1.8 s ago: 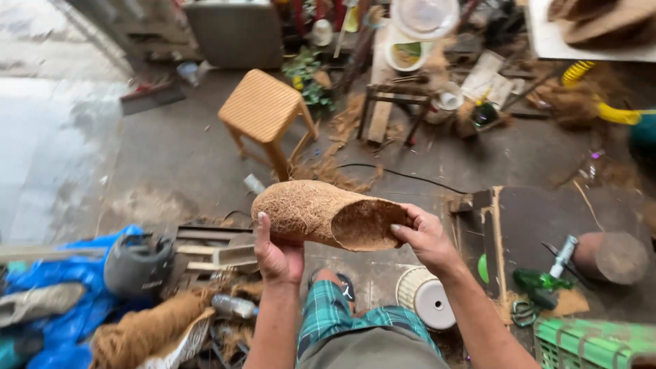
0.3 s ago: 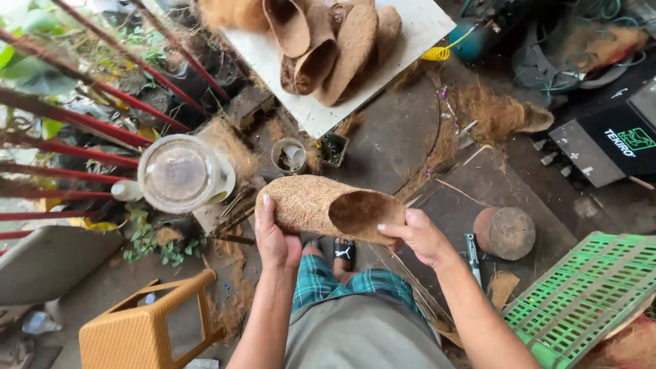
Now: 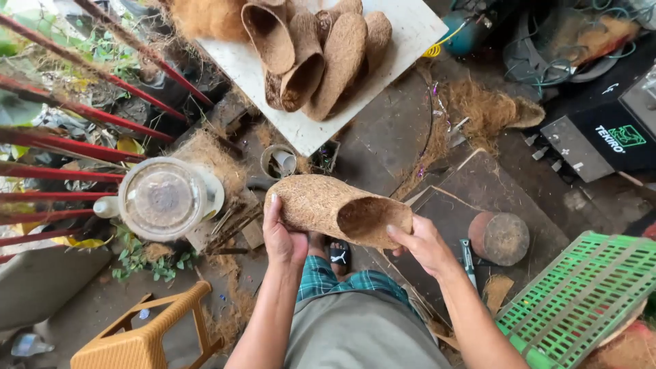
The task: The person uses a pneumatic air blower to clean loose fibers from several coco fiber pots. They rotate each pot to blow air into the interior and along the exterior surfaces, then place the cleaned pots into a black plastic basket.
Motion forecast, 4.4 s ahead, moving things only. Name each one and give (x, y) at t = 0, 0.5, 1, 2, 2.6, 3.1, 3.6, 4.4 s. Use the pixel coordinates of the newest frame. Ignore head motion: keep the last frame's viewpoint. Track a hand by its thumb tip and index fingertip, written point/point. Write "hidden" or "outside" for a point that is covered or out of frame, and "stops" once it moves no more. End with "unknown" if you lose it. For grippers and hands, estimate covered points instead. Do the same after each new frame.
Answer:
coco fiber slipper: (338, 211) (349, 141) (378, 76) (408, 13) outside outside outside outside
left hand: (276, 197)/(273, 189) (291, 115)/(292, 110) (316, 64)/(319, 61) (368, 3)/(359, 6) outside outside (265, 2)/(255, 3) outside
right hand: (381, 228)/(385, 230) (393, 156)/(398, 150) (430, 60)/(424, 65) outside outside outside outside outside

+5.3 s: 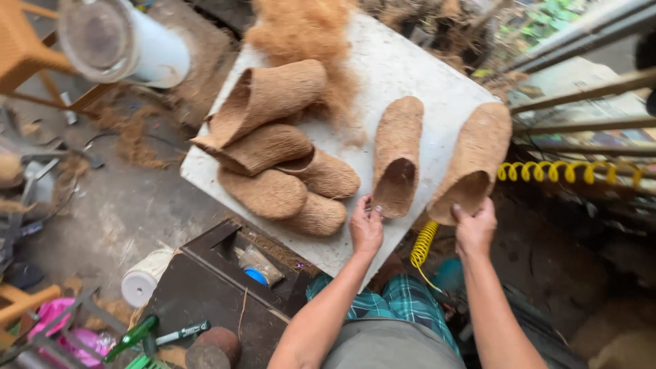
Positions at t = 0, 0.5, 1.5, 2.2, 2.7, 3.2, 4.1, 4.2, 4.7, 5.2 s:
coco fiber slipper: (472, 162) (468, 156) (399, 165) (334, 193) (407, 177) (406, 171) (435, 190) (435, 189) (396, 196) (416, 193)
coco fiber slipper: (397, 156) (366, 158) stops
open-back coco fiber slipper: (263, 192) (263, 192) (242, 205) (277, 215) (271, 235) (293, 199) (288, 213) stops
coco fiber slipper: (258, 149) (258, 149) (258, 149) (258, 149) (258, 149) (258, 149) (220, 186) (238, 199) (334, 190) (361, 179)
left hand: (374, 208)/(369, 195) (273, 140)/(258, 119) (230, 233)/(216, 209) (229, 203)/(242, 190) (248, 225)/(252, 211) (270, 190)/(266, 170) (210, 217)/(209, 213) (228, 231)/(222, 219) (338, 230)/(330, 202) (341, 214)/(353, 192)
right hand: (457, 207)/(474, 192) (447, 205)/(467, 188) (393, 222)/(409, 196) (351, 239)/(355, 213) (403, 230)/(414, 215) (390, 220)/(409, 205) (399, 235)/(422, 217) (396, 240)/(413, 221) (384, 245)/(397, 223) (402, 245)/(416, 221)

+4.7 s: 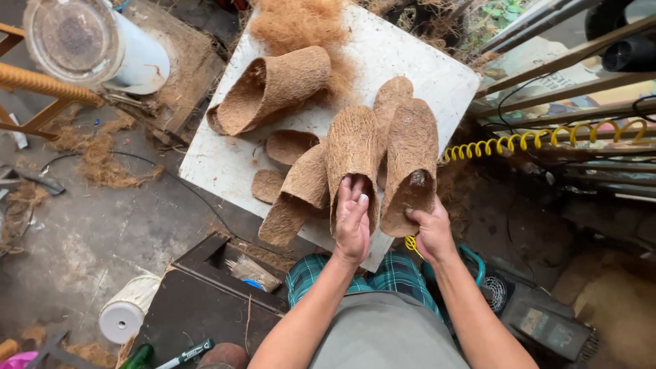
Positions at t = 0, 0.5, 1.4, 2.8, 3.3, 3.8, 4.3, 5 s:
coco fiber slipper: (410, 164) (428, 158) (426, 157) (441, 160) (438, 155) stops
coco fiber slipper: (353, 164) (382, 150) (376, 161) (395, 166) (388, 165) stops
left hand: (364, 200)/(349, 178) (367, 183)/(369, 166) (370, 214)/(353, 198) (387, 208)/(369, 190) (386, 209)/(364, 190) (383, 208)/(362, 187) (380, 209)/(360, 190) (383, 211)/(364, 192)
right hand: (404, 212)/(414, 189) (422, 209)/(431, 185) (426, 200)/(432, 182) (445, 206)/(447, 185) (442, 202)/(443, 184) stops

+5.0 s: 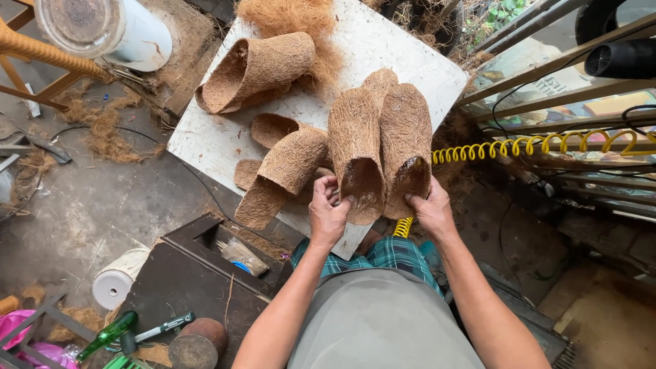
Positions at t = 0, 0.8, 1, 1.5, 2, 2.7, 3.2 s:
coco fiber slipper: (406, 150) (404, 151) (406, 151) (405, 154) (462, 172) (428, 158) (413, 147)
coco fiber slipper: (356, 154) (355, 154) (357, 155) (358, 160) (397, 174) (371, 190) (360, 190)
left hand: (350, 198)/(334, 178) (353, 197)/(334, 176) (349, 195)/(333, 178) (347, 191)/(330, 176) (379, 214)/(365, 185) (335, 218)/(335, 195) (337, 197)/(322, 176)
right hand: (405, 197)/(408, 179) (405, 198)/(408, 179) (408, 198)/(410, 180) (410, 201)/(413, 181) (442, 209)/(423, 181) (416, 198)/(422, 189) (404, 189)/(408, 182)

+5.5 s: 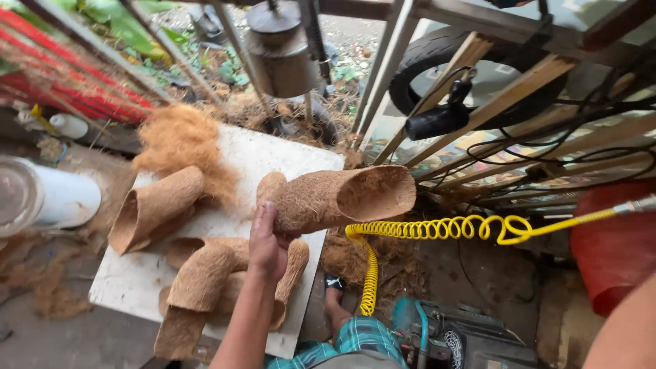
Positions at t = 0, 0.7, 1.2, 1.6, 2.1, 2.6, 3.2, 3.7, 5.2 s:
coco fiber slipper: (340, 198) (246, 232) (237, 240) (251, 237) (251, 239) (253, 235) (255, 232) (227, 255) (246, 247)
green spray gun with metal cup: hidden (301, 237) (273, 253) (290, 237) (295, 244) (307, 236) (328, 235) (271, 258) (311, 247)
left hand: (268, 208)/(274, 202) (172, 225)/(185, 224) (165, 236)/(179, 238) (172, 232)/(185, 233) (183, 228)/(195, 227) (173, 230)/(183, 228) (177, 225)/(185, 219) (186, 231)/(205, 221) (178, 241)/(190, 228)

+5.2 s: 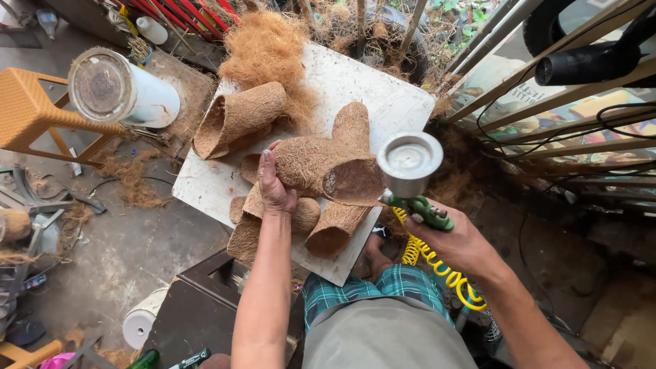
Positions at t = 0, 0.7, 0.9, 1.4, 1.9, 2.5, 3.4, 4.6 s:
coco fiber slipper: (326, 170) (305, 164) (320, 145) (365, 130) (377, 126) (376, 125) (384, 131) (366, 142)
green spray gun with metal cup: (410, 179) (367, 177) (414, 160) (455, 167) (428, 164) (434, 155) (448, 140) (460, 134)
left hand: (264, 150)/(275, 141) (254, 156)/(261, 142) (262, 154)/(265, 142) (334, 158)/(328, 152) (354, 152)/(340, 140) (363, 157)/(345, 134) (354, 171)/(351, 140) (335, 172)/(327, 149)
right hand: (399, 219)/(405, 225) (381, 220)/(391, 225) (403, 202)/(411, 206) (422, 200)/(425, 205) (414, 198)/(426, 212) (411, 189)/(424, 209) (428, 184)/(439, 203) (444, 176)/(455, 201)

